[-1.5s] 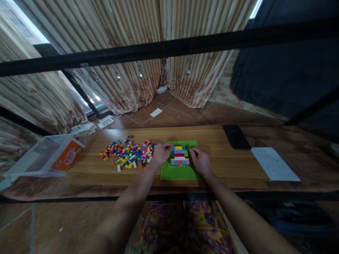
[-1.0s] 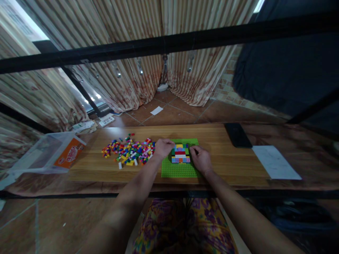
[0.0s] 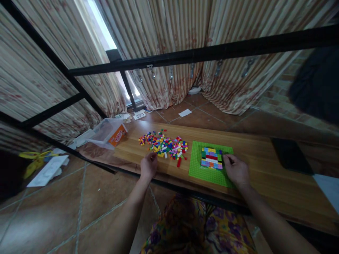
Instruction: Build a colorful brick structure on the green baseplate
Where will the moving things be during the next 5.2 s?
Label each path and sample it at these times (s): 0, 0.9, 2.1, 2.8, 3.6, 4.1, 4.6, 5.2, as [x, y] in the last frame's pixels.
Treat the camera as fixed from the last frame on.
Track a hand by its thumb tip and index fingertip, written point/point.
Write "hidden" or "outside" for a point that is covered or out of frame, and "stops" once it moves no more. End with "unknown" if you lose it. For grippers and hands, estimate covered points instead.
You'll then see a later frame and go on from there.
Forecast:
left hand: [155, 157]/[158, 156] [165, 149]/[168, 146] [153, 147]/[155, 145] [151, 145]/[154, 141] [143, 140]/[144, 139] [146, 140]/[145, 140] [148, 138]/[148, 140] [199, 145]/[201, 147]

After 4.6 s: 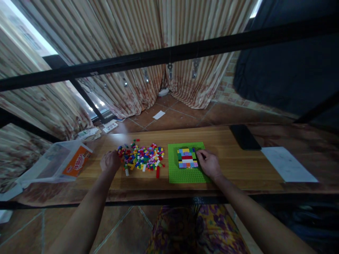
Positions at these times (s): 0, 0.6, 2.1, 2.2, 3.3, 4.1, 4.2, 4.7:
left hand: [120, 155]/[120, 157] [175, 149]/[177, 150] [178, 149]/[180, 150] [177, 148]/[179, 150] [111, 165]/[114, 162] [128, 159]/[128, 156] [141, 158]/[141, 155] [166, 155]/[167, 151]

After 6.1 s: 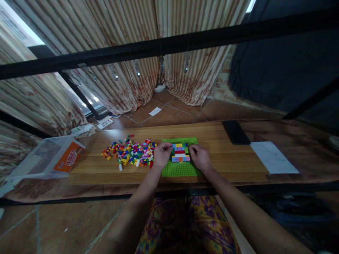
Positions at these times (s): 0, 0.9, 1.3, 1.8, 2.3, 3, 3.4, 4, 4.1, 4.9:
long red brick: [151, 164] [151, 164] [151, 164] [151, 164] [151, 164] [151, 164] [151, 164] [154, 166] [156, 165] [160, 164]
left hand: [172, 149]/[172, 146] [173, 148]/[171, 146] [173, 149]/[170, 146] [174, 145]/[170, 146] [168, 144]/[167, 149] [150, 183]/[151, 178] [155, 171]/[150, 170] [152, 170]/[152, 171] [156, 169]/[156, 170] [157, 167]/[161, 164]

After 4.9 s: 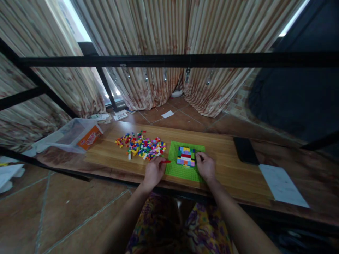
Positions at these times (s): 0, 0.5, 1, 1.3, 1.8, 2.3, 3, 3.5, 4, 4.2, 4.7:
long red brick: [165, 162] [151, 162] stops
white brick: [130, 156] [130, 156] [130, 156] [130, 156] [130, 156] [130, 156] [130, 156] [130, 156] [130, 156] [130, 156] [151, 160]
left hand: [162, 163]/[166, 161] [147, 165]/[151, 162] [145, 159]/[145, 155] [144, 156]/[145, 153] [174, 151]/[178, 152] [178, 149]/[181, 149] [178, 149]/[180, 147] [178, 147]/[179, 147] [138, 159]/[139, 156] [129, 158]/[126, 158] [133, 157]/[131, 159]

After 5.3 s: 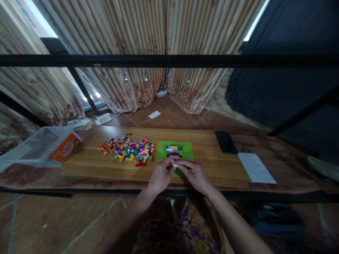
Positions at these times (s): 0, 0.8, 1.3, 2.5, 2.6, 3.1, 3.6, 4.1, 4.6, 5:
white brick: [175, 165] [178, 150] stops
left hand: [175, 168]/[176, 168] [135, 165]/[135, 163] [136, 163]/[136, 163] [136, 166]/[136, 165] [137, 168]/[138, 166] [138, 169]/[139, 168] [137, 169]/[139, 168] [138, 169]/[139, 167] [134, 169]/[135, 170] [130, 168]/[132, 164]
right hand: [178, 167]/[173, 166] [181, 150]/[179, 151] [180, 148]/[180, 148] [179, 148]/[179, 147] [181, 147]/[181, 146] [151, 164]/[146, 163] [143, 168]/[140, 169] [144, 167]/[142, 170] [153, 159]/[149, 159] [151, 158]/[149, 158]

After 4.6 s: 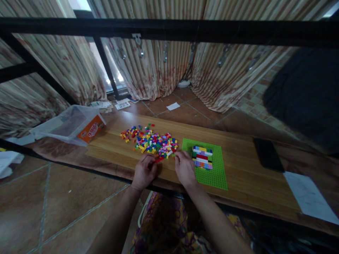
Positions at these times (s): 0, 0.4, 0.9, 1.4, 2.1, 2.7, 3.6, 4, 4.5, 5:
small orange brick: hidden hidden hidden hidden hidden hidden hidden [157, 153] [161, 160] [162, 159]
left hand: [156, 163]/[156, 165] [152, 162]/[154, 158] [128, 152]/[129, 147] [125, 144]/[126, 141] [126, 144]/[127, 141] [126, 144]/[127, 141] [142, 135]/[144, 136] [157, 152]/[157, 151] [159, 160]/[159, 157] [164, 162]/[164, 160]
right hand: [177, 157]/[172, 155] [174, 155]/[171, 153] [170, 159]/[167, 157] [168, 160]/[164, 158] [154, 136]/[154, 136] [158, 145]/[155, 142] [165, 150]/[163, 148] [164, 154]/[164, 152] [170, 162]/[165, 159] [163, 160]/[161, 161]

